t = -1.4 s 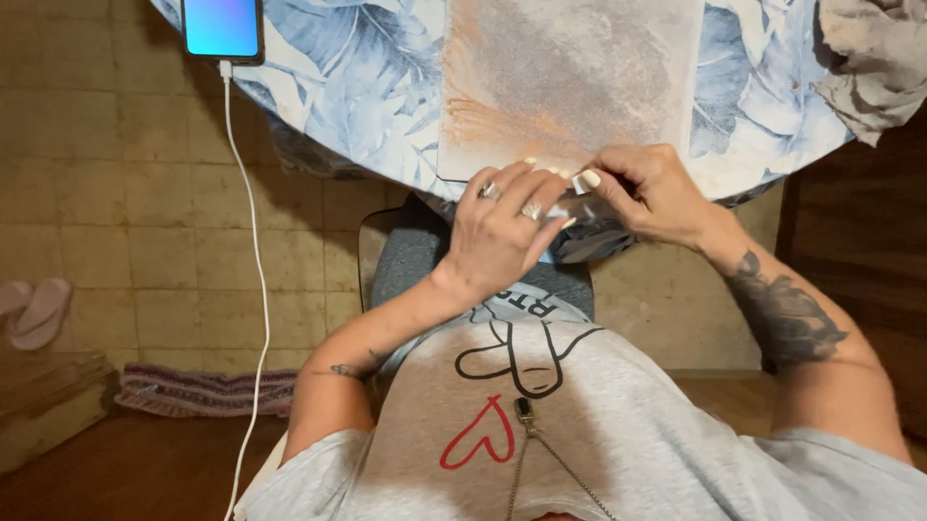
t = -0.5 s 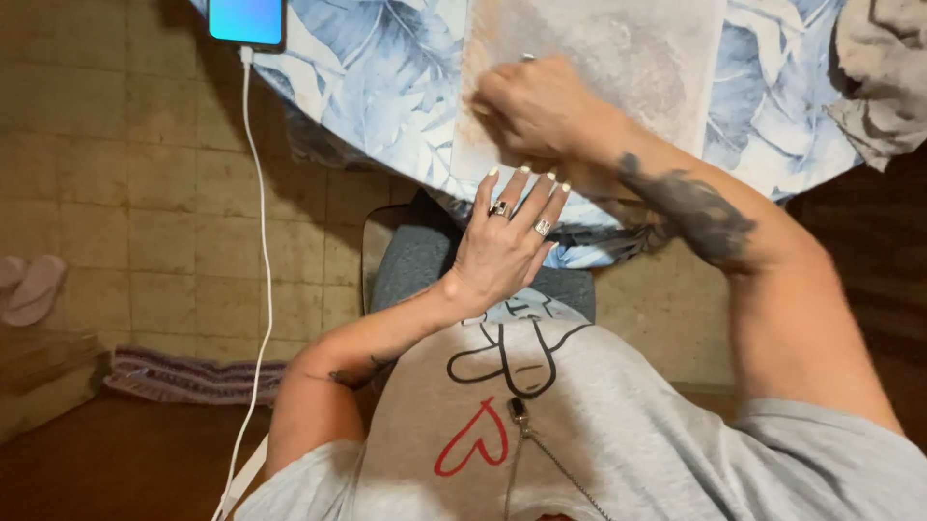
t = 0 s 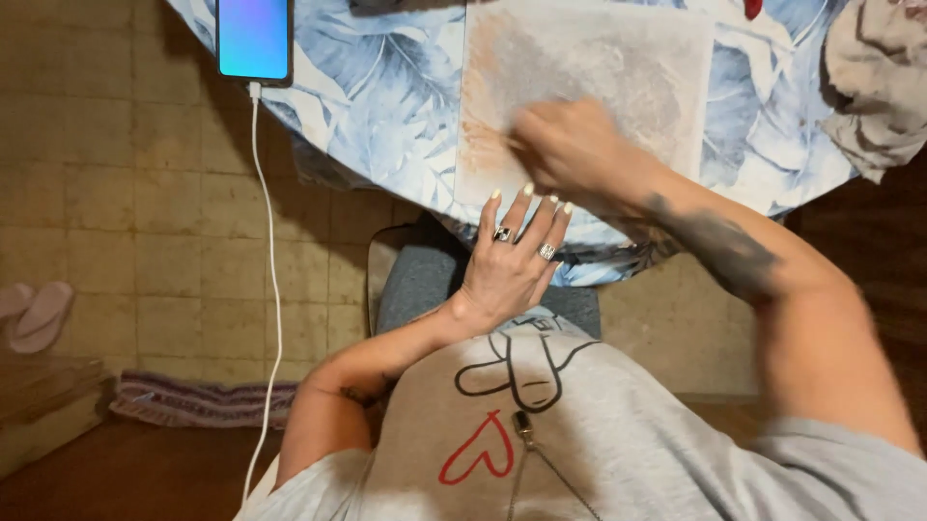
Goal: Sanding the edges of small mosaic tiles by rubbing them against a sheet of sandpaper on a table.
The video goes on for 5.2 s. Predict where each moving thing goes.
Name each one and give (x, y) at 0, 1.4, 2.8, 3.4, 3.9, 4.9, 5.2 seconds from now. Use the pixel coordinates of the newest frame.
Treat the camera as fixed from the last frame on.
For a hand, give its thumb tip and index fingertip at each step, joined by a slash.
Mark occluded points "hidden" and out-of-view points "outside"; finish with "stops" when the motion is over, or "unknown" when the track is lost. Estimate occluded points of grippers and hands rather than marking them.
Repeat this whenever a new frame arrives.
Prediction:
left hand: (555, 258)/(568, 212) (553, 257)/(565, 208) (562, 261)/(561, 216) (550, 261)/(554, 216) (547, 258)/(552, 222) (534, 249)/(553, 210) (526, 249)/(548, 214)
right hand: (513, 147)/(523, 140) (471, 134)/(498, 140) (621, 202)/(629, 196) (606, 205)/(600, 194) (508, 189)/(515, 180) (554, 191)/(547, 180) (544, 191)/(537, 178)

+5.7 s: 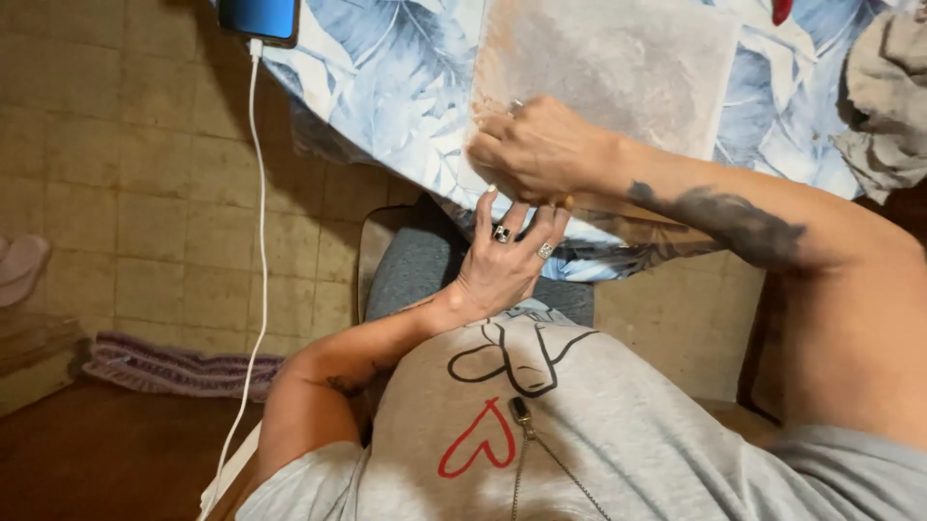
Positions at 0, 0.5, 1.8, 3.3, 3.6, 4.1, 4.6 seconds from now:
white square mosaic tile: hidden hidden (572, 186) outside outside outside outside
left hand: (535, 243)/(560, 209) (537, 240)/(560, 206) (557, 217)/(566, 166) (532, 31)/outside (539, 33)/outside (543, 28)/outside (533, 38)/outside
right hand: (480, 164)/(483, 156) (495, 160)/(494, 149) (614, 158)/(551, 201) outside outside outside outside

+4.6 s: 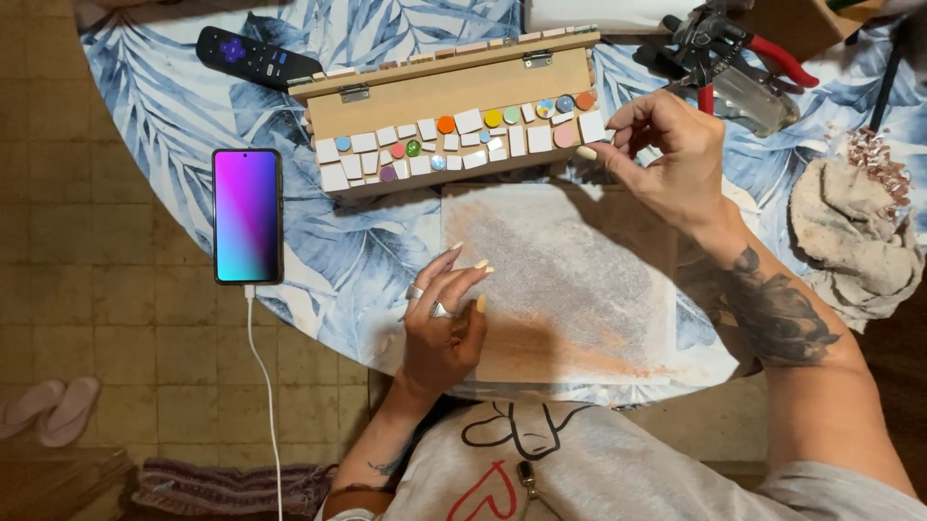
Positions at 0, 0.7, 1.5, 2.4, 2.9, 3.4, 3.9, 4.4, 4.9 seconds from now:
narrow white mosaic tile sliver: (562, 117) (562, 117) (562, 117) (561, 118) (563, 225) (523, 339) (525, 356) (527, 364) hidden
left hand: (476, 299)/(482, 272) (476, 300)/(485, 273) (474, 302)/(487, 281) (474, 304)/(484, 281) (507, 329)/(502, 302) (520, 357)/(518, 344) (528, 374)/(524, 351) (528, 376)/(525, 358) (541, 436)/(536, 386)
right hand: (589, 139)/(616, 130) (583, 142)/(615, 131) (586, 112)/(588, 97) (566, 120)/(571, 101) (569, 234)/(577, 226) (523, 337)/(531, 326) (532, 345)/(530, 367) (527, 356)/(535, 366) (592, 364)/(601, 359)

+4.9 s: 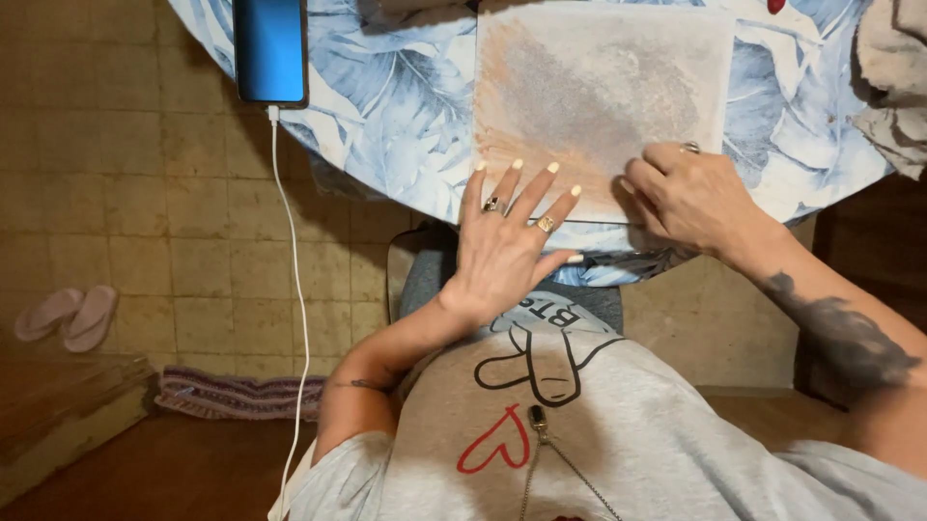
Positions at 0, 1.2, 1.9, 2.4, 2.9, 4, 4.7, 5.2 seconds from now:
left hand: (577, 251)/(576, 192) (561, 223)/(554, 187) (568, 267)/(559, 218) (564, 262)/(558, 219) (561, 259)/(561, 219) (553, 258)/(557, 222) stops
right hand: (631, 187)/(642, 182) (572, 183)/(585, 208) (638, 212)/(641, 207) (514, 193)/(527, 188) (480, 187)/(499, 178) (565, 199)/(566, 196) (480, 176)/(509, 177) (548, 196)/(563, 195)

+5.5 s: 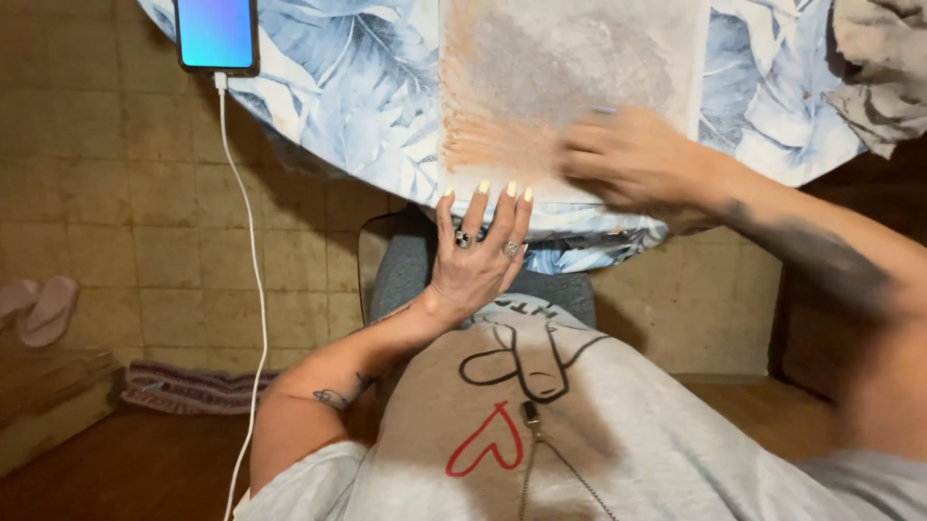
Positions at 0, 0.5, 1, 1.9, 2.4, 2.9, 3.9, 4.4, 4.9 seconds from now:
left hand: (518, 241)/(526, 199) (513, 244)/(525, 196) (513, 239)/(522, 199) (515, 247)/(522, 202) (565, 210)/(559, 163) (549, 206)/(552, 172) (545, 256)/(538, 202) (539, 254)/(539, 203) (536, 255)/(536, 206)
right hand: (562, 180)/(573, 175) (465, 153)/(492, 148) (429, 156)/(438, 153) (690, 199)/(692, 186) (570, 167)/(580, 196) (556, 173)/(557, 202) (588, 189)/(593, 183) (532, 179)/(545, 174) (481, 178)/(479, 175)

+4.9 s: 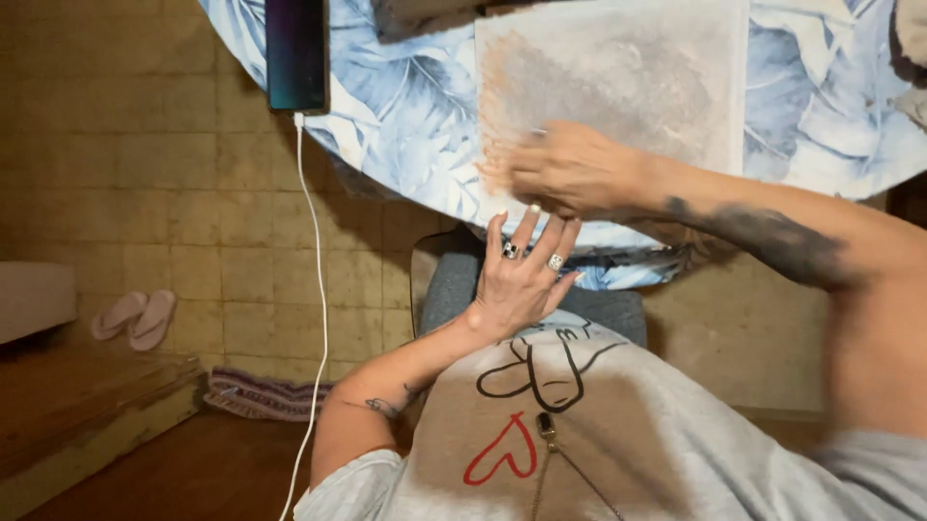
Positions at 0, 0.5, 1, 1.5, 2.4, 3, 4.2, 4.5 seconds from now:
left hand: (577, 268)/(576, 221) (575, 265)/(575, 221) (576, 265)/(576, 220) (575, 263)/(573, 219) (580, 224)/(579, 174) (568, 255)/(565, 212) (574, 266)/(574, 222) (571, 270)/(570, 227)
right hand: (523, 196)/(521, 193) (508, 187)/(512, 187) (544, 197)/(558, 192) (613, 195)/(621, 196) (612, 184)/(622, 210) (656, 203)/(664, 203) (651, 218)/(655, 210) (574, 208)/(581, 206)

